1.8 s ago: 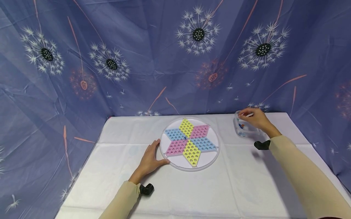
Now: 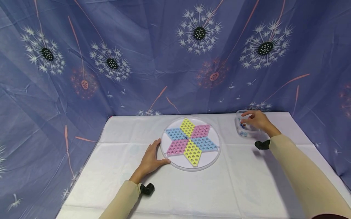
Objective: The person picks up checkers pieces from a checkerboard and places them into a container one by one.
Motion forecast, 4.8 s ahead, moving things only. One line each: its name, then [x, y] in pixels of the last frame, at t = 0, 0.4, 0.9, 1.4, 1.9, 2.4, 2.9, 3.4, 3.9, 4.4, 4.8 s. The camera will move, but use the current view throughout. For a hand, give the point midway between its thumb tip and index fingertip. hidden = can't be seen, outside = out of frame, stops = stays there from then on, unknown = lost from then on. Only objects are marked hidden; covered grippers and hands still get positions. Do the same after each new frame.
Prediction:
right hand: [245, 118] [245, 118] [243, 115] [235, 112] [231, 111] [219, 114] [204, 120] [194, 125] [189, 131] [188, 137] [188, 139]

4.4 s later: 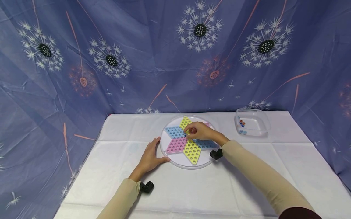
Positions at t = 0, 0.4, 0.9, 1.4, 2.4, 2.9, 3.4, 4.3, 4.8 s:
dark blue glass marble: [186, 136] [186, 136] [186, 136] [186, 136] [186, 135] [187, 132] [187, 129] [188, 124] [195, 121]
right hand: [188, 136] [188, 138] [188, 138] [188, 138] [189, 135] [188, 132] [189, 130] [190, 125] [198, 123]

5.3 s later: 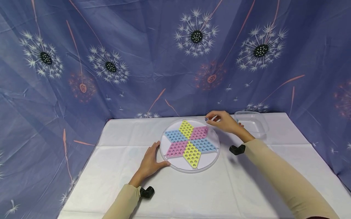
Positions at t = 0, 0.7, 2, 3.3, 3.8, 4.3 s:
dark blue glass marble: [207, 119] [225, 114] [241, 114] [241, 118] hidden hidden
right hand: [210, 120] [228, 114] [244, 114] [243, 118] [243, 118] unknown

